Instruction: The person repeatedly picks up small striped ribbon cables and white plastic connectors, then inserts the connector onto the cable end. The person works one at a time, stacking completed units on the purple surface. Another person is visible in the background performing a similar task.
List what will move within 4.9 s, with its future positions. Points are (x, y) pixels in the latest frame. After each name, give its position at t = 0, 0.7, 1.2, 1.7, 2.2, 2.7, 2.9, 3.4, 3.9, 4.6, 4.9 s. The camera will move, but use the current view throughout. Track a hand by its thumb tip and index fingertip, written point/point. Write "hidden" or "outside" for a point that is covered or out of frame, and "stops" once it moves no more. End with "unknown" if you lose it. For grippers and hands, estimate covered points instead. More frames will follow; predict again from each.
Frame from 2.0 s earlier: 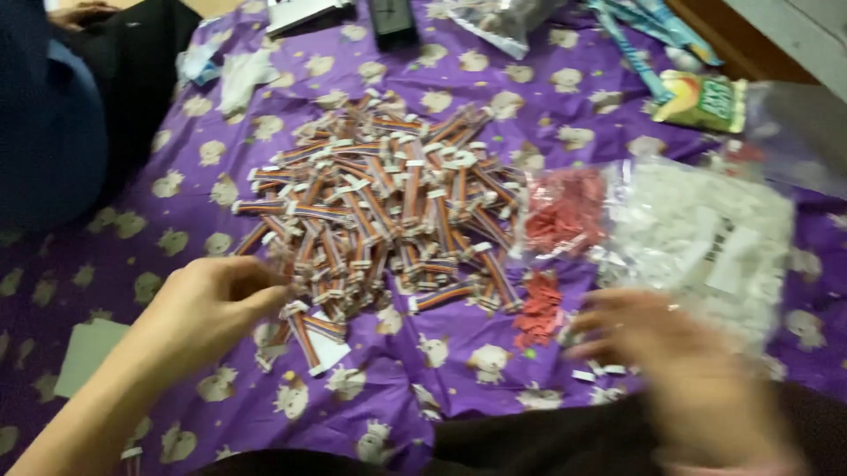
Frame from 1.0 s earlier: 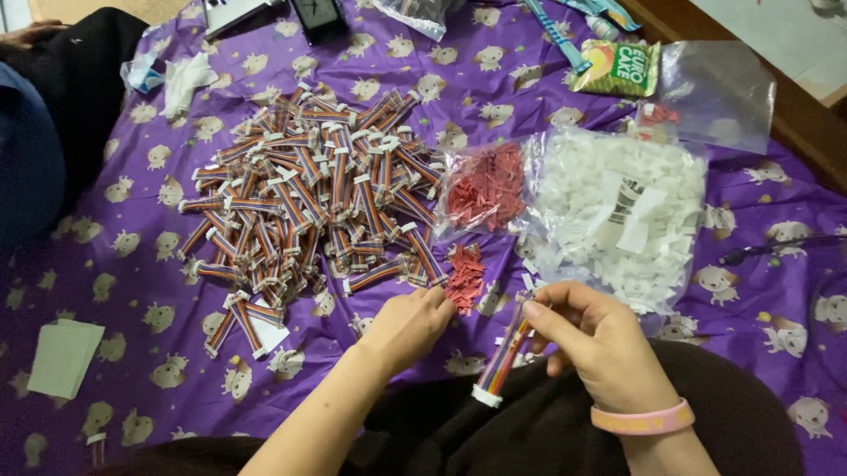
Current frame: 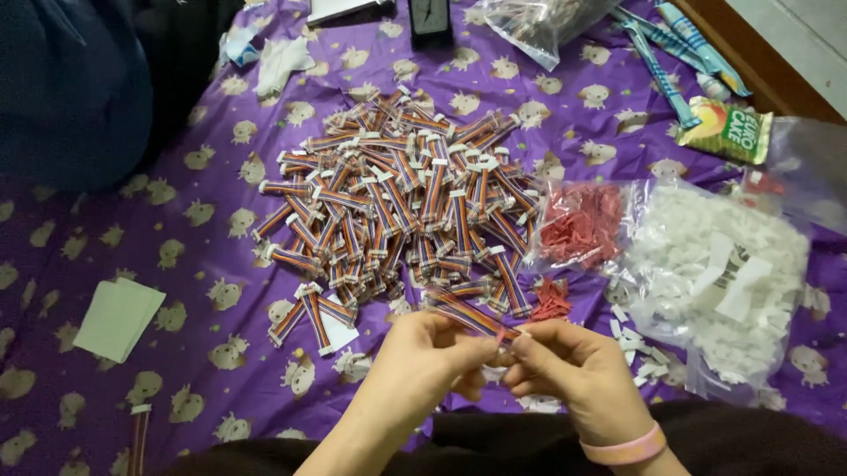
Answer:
striped ribbon cable: (470, 315) (488, 367) (492, 358) (494, 366) (494, 360) (508, 323) (506, 319) (493, 354) (486, 359) (474, 385) (474, 385)
striped ribbon cable: hidden hidden hidden hidden hidden hidden hidden hidden hidden (486, 260) (550, 272)
striped ribbon cable: hidden hidden hidden hidden hidden hidden hidden hidden hidden (458, 279) (501, 290)
left hand: (503, 340)/(496, 354) (508, 373)/(514, 359) (517, 369)/(521, 356) (521, 380)/(518, 361) (531, 374)/(528, 350) (486, 258)/(476, 270) (483, 228)/(482, 233) (522, 364)/(536, 349) (513, 377)/(515, 360) (484, 294)/(479, 302) (536, 301)/(527, 323)
right hand: (518, 346)/(513, 343) (507, 363)/(497, 372) (522, 358)/(515, 373) (519, 363)/(519, 389) (527, 356)/(527, 382) (536, 340)/(527, 342) (538, 333)/(528, 343) (518, 347)/(513, 370) (505, 358)/(507, 390) (506, 355)/(505, 315) (555, 314)/(554, 308)

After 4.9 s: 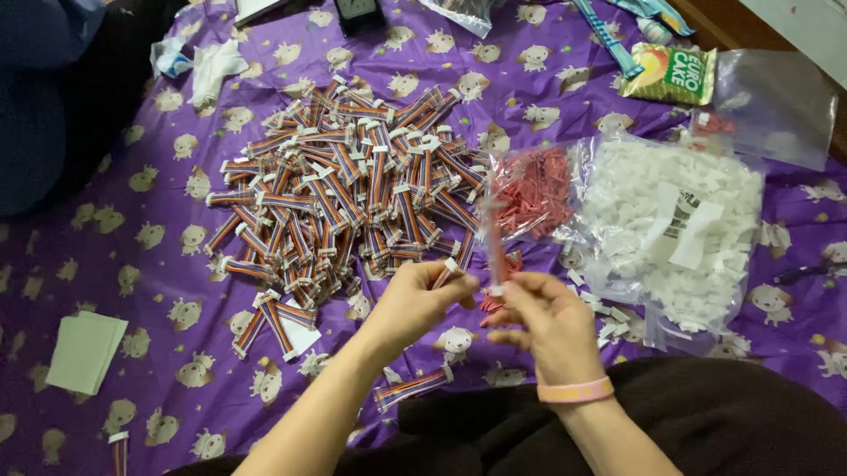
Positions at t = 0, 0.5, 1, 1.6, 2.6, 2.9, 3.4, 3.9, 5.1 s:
striped ribbon cable: (495, 249) (564, 227) (558, 253) (527, 279) (530, 288) (532, 282) (511, 301) (493, 305) (491, 362)
striped ribbon cable: (443, 275) (479, 303) (478, 295) (442, 303) (450, 318) (450, 316) (449, 327) (446, 327) (418, 263)
left hand: (479, 281)/(472, 305) (478, 311)/(472, 313) (491, 307)/(479, 322) (464, 314)/(471, 286) (490, 330)/(498, 302) (485, 331)/(496, 286) (487, 341)/(495, 316) (488, 347)/(487, 331) (465, 277)/(447, 307)
right hand: (503, 291)/(503, 284) (575, 264)/(571, 258) (545, 264)/(536, 258) (480, 290)/(473, 302) (498, 307)/(495, 336) (494, 311)/(492, 341) (487, 326)/(474, 337) (484, 333)/(475, 346) (518, 276)/(506, 268)

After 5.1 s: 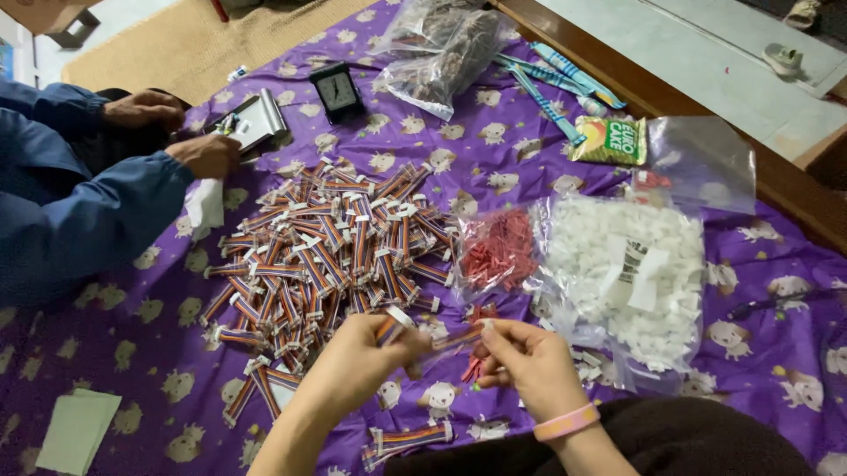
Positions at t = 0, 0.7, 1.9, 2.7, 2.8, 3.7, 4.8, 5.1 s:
striped ribbon cable: (388, 331) (432, 349) (416, 378) (415, 380) (414, 379) (421, 376) (361, 256) (361, 275)
striped ribbon cable: (454, 341) (501, 308) (444, 355) (446, 359) (446, 358) (434, 367) (433, 420) (433, 420)
left hand: (431, 341)/(415, 370) (444, 366)/(448, 370) (445, 379)/(455, 343) (461, 378)/(454, 357) (460, 375)/(454, 353) (453, 378)/(460, 365) (375, 264)/(373, 264) (400, 278)/(398, 287)
right hand: (483, 335)/(474, 328) (537, 305)/(530, 288) (469, 358)/(471, 332) (462, 365)/(449, 383) (464, 363)/(454, 380) (454, 371)/(444, 385) (446, 382)/(435, 367) (463, 326)/(456, 315)

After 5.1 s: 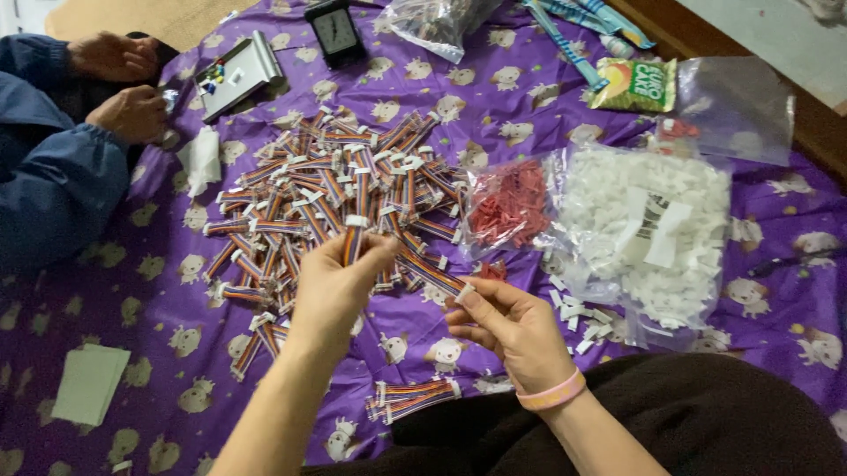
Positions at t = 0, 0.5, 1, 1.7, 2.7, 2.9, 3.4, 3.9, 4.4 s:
striped ribbon cable: (352, 243) (467, 326) (473, 326) (448, 301) (522, 315) (523, 315) (455, 330) (422, 336) (426, 347)
striped ribbon cable: (431, 272) (507, 238) (485, 243) (491, 270) (564, 224) (562, 227) (492, 285) (447, 334) (446, 340)
left hand: (395, 246)/(393, 256) (471, 338)/(461, 331) (470, 341)/(459, 329) (477, 323)/(481, 301) (528, 350)/(526, 349) (527, 360)/(528, 347) (486, 355)/(490, 342) (460, 348)/(455, 350) (459, 347)/(462, 324)
right hand: (464, 298)/(457, 286) (544, 260)/(540, 256) (541, 267)/(526, 255) (528, 271)/(525, 263) (621, 239)/(610, 231) (619, 239)/(606, 232) (530, 272)/(518, 269) (464, 331)/(451, 329) (464, 340)/(459, 337)

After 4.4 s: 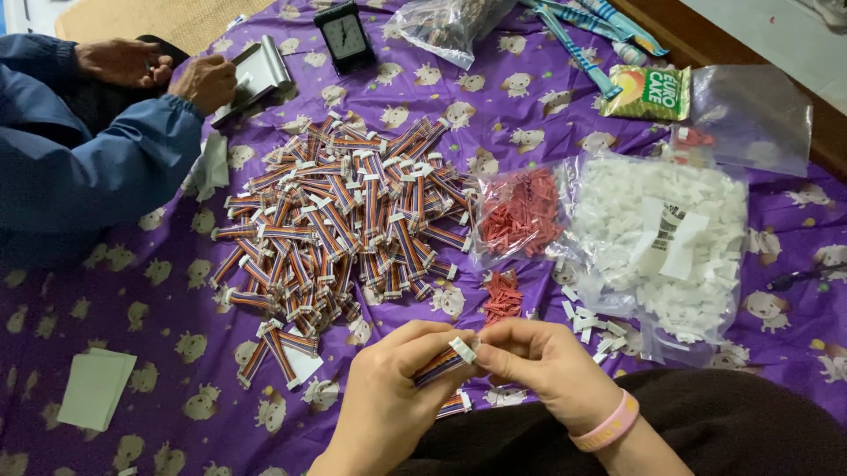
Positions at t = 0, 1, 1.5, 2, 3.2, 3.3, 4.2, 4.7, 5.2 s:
striped ribbon cable: (441, 362) (437, 378) (436, 378) hidden (492, 338) (489, 335) (465, 351) (445, 353) (451, 361)
striped ribbon cable: (461, 354) (450, 370) (446, 370) (442, 417) (466, 414) stops
striped ribbon cable: (281, 354) (281, 354) (281, 354) hidden (560, 260) (540, 259) (477, 353) (470, 344) (469, 343)
left hand: (475, 363)/(478, 339) (469, 393)/(473, 364) (468, 389)/(474, 375) (283, 341)/(296, 335) (483, 347)/(483, 340) (490, 345)/(481, 342) (468, 350)/(477, 334) (471, 359)/(474, 330) (469, 364)/(478, 325)
right hand: (478, 354)/(473, 350) (472, 378)/(467, 392) (466, 377)/(453, 389) (473, 403)/(506, 408) (571, 275)/(575, 252) (586, 268)/(577, 256) (480, 325)/(464, 339) (487, 333)/(471, 330) (483, 345)/(475, 358)

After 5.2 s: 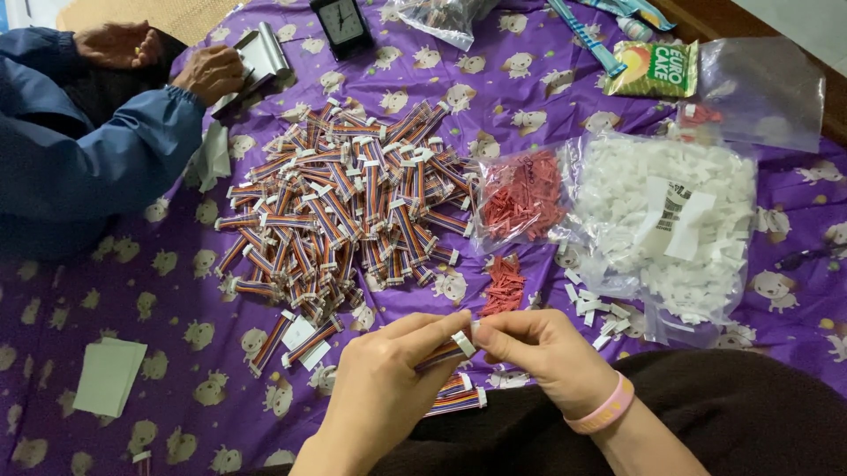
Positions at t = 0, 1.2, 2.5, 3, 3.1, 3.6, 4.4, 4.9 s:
striped ribbon cable: (442, 353) (433, 340) (486, 312) (486, 306) (484, 308) (468, 311) (446, 328) (441, 333)
striped ribbon cable: (462, 335) (421, 365) (453, 392) stops
striped ribbon cable: (311, 341) (311, 341) (537, 225) (543, 271) (544, 255) (541, 241) (475, 324) (468, 330)
left hand: (461, 356)/(469, 316) (446, 351)/(458, 329) (497, 324)/(484, 318) (485, 324)/(476, 319) (483, 324)/(475, 318) (475, 327)/(470, 314) (479, 335)/(482, 288) (474, 344)/(475, 316)
right hand: (477, 336)/(469, 349) (456, 359)/(464, 398) (540, 261)/(537, 268) (571, 252)/(576, 227) (570, 254)/(576, 233) (569, 252)/(569, 239) (486, 319)/(470, 320) (482, 328)/(480, 297)

